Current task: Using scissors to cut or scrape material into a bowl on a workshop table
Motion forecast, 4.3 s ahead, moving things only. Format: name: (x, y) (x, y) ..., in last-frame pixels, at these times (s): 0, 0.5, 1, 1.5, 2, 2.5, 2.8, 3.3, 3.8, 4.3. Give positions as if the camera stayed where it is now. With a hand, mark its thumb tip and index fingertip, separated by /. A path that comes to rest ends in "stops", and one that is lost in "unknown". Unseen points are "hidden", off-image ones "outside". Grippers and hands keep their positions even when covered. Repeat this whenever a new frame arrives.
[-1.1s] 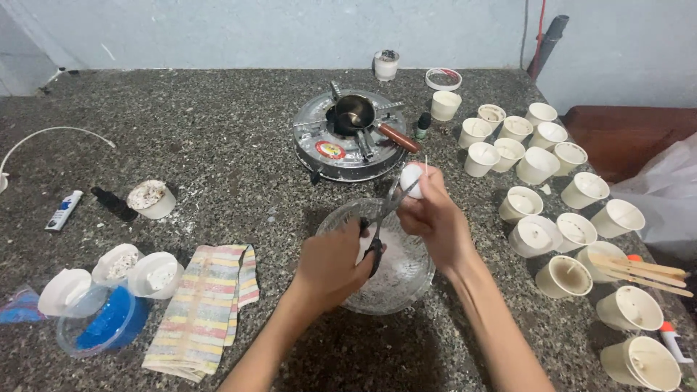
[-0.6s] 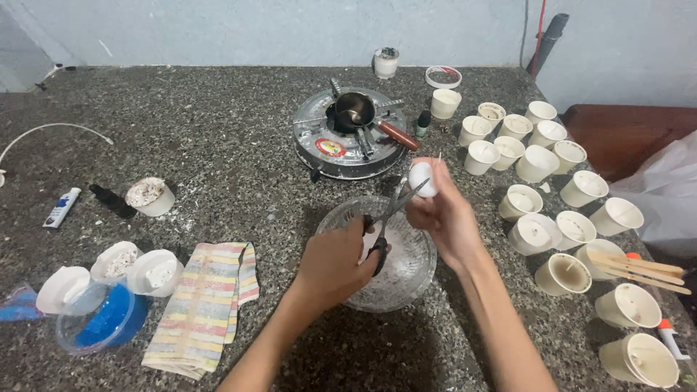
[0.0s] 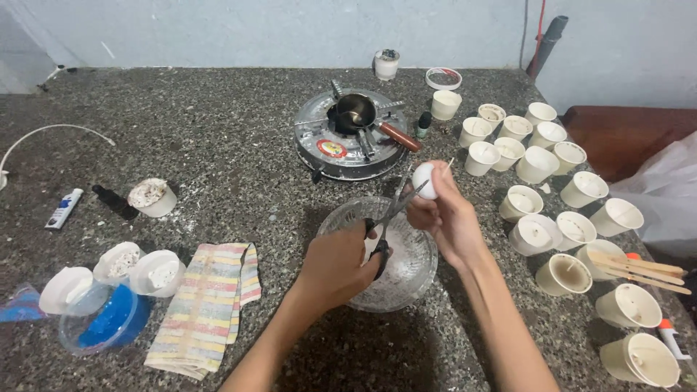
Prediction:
black-handled scissors: (386, 221) (388, 221) (386, 221) (367, 212) (338, 258) (340, 207) (376, 213) (388, 202) (394, 204) (395, 206)
small white candle with wick: (426, 181) (426, 183) (424, 180) (407, 204) (418, 206) (422, 185) (422, 186) (431, 164) (433, 172) (435, 170)
clear glass bowl: (378, 255) (378, 255) (378, 255) (378, 255) (378, 255) (388, 238) stops
left hand: (375, 251)/(369, 237) (377, 255)/(371, 245) (375, 247)/(361, 251) (377, 234)/(358, 237) (339, 272)/(324, 307) (330, 238)/(344, 246) (371, 243)/(356, 234) (380, 224)/(373, 226) (383, 231)/(374, 218) (387, 234)/(381, 227)
right hand: (440, 164)/(420, 170) (433, 169)/(418, 163) (444, 164)/(412, 163) (416, 179)/(397, 217) (415, 196)/(417, 221) (438, 170)/(406, 184) (434, 165)/(418, 183) (445, 153)/(423, 152) (449, 157)/(430, 164) (441, 158)/(438, 150)

